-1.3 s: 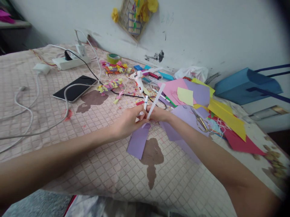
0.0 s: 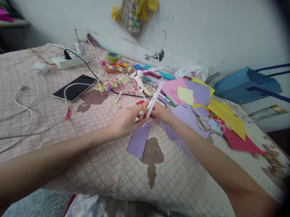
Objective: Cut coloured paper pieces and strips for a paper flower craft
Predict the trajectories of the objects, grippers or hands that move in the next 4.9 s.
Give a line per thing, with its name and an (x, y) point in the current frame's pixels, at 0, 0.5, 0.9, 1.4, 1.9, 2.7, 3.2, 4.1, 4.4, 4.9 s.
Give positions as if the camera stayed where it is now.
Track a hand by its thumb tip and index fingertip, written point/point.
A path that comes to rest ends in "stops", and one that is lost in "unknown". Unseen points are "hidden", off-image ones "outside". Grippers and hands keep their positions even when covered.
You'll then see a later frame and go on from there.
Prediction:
translucent hot glue stick: (155, 99) (153, 99) (154, 100) (154, 100) (154, 99) (153, 100) (148, 98) (155, 105) stops
white marker with pink tip: (150, 104) (163, 126) (161, 126) (161, 127) (157, 133) (155, 135) (154, 134) (153, 134) (158, 133) (154, 134)
right hand: (145, 113)/(146, 113) (153, 127)/(153, 128) (152, 127)/(150, 129) (151, 128)/(150, 130) (148, 132)/(146, 133) (147, 134)/(146, 124) (145, 135)/(146, 124) (146, 135)/(146, 124) (150, 134)/(151, 121) (142, 139)/(147, 122)

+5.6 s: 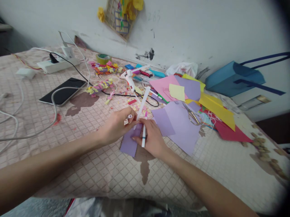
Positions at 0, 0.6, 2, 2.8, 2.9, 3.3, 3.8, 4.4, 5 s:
white marker with pink tip: (145, 131) (153, 123) (152, 123) (151, 122) (151, 121) (149, 115) (145, 109) (141, 108) (135, 105)
right hand: (134, 138)/(138, 121) (146, 124)/(147, 125) (144, 125)/(143, 127) (143, 123)/(143, 126) (143, 122)/(143, 125) (141, 119)/(142, 121) (137, 118)/(138, 121) (134, 117)/(136, 119) (132, 118)/(135, 120)

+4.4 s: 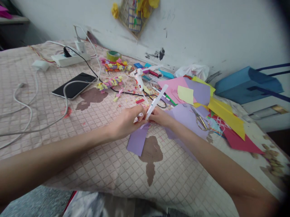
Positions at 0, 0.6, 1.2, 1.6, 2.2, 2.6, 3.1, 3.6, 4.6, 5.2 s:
translucent hot glue stick: (156, 102) (156, 102) (156, 102) (156, 101) (154, 100) (153, 100) (154, 100) (154, 100) (153, 100) (150, 99)
white marker with pink tip: (151, 108) (145, 104) (138, 101) (137, 101) (166, 113) (161, 132) (159, 132) (159, 133) (167, 137) (153, 133)
right hand: (143, 116)/(145, 119) (140, 117)/(143, 120) (139, 119)/(145, 119) (139, 119)/(144, 120) (158, 113)/(156, 116) (152, 131)/(150, 131) (150, 132)/(148, 132) (150, 133)/(148, 132) (156, 134)/(153, 130) (141, 138)/(145, 124)

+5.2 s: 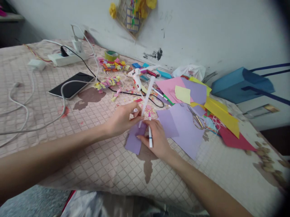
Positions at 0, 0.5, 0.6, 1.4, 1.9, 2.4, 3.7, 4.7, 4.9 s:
translucent hot glue stick: (147, 98) (144, 96) (147, 97) (153, 106) (151, 103) (152, 106) (151, 105) stops
white marker with pink tip: (150, 132) (150, 132) (150, 132) (150, 132) (150, 132) (155, 132) (164, 132) (158, 129) (158, 128)
white marker cap: (135, 110) (132, 107) (134, 110) (138, 117) stops
left hand: (141, 116)/(135, 116) (140, 116)/(133, 115) (142, 118)/(134, 118) (141, 122)/(138, 123) stops
right hand: (139, 137)/(142, 123) (139, 136)/(142, 123) (139, 136)/(142, 122) (139, 136)/(142, 123) (139, 136)/(142, 123) (149, 130)/(147, 120) (156, 127)/(151, 119) (148, 129)/(148, 132) (148, 129)/(148, 132)

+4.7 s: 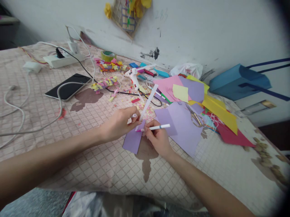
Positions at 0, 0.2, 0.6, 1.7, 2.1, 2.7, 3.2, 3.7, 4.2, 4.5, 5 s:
white marker with pink tip: (155, 128) (155, 127) (156, 127) (152, 118) (149, 112) (147, 111) (143, 108) (141, 107) (138, 104) (135, 103) (144, 105)
right hand: (146, 128)/(146, 131) (145, 128)/(146, 131) (146, 128)/(146, 130) (143, 121)/(145, 124) (140, 119)/(141, 122) (138, 119)/(140, 120) (136, 120)/(137, 120) (136, 121)/(137, 123) (136, 121)/(137, 122) (134, 122)/(137, 122) (137, 116)/(138, 117)

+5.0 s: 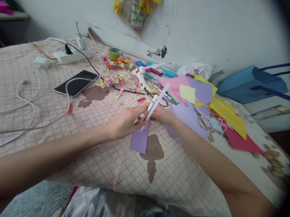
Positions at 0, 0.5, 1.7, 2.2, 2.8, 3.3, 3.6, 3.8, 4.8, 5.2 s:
translucent hot glue stick: (157, 102) (155, 101) (157, 101) (156, 100) (156, 101) (154, 100) (148, 96) (144, 90) (156, 105) (158, 107)
white marker with pink tip: (152, 104) (164, 135) (160, 138) (154, 148) (166, 141) (155, 135) stops
white marker cap: (142, 115) (141, 114) (142, 114) (142, 114) (142, 114) (141, 113) (137, 107) (134, 102) (142, 117) (143, 119)
left hand: (146, 122)/(141, 123) (146, 120)/(142, 121) (146, 120)/(143, 121) (146, 120)/(143, 121) (145, 121)/(142, 121) (144, 120)/(142, 121) (144, 115)/(137, 115) (142, 110)/(134, 110) (147, 123)/(143, 124) (145, 124)/(144, 125)
right hand: (144, 116)/(145, 116) (154, 134)/(153, 135) (150, 136)/(148, 136) (146, 141)/(143, 141) (153, 137)/(151, 136) (144, 138)/(146, 125) stops

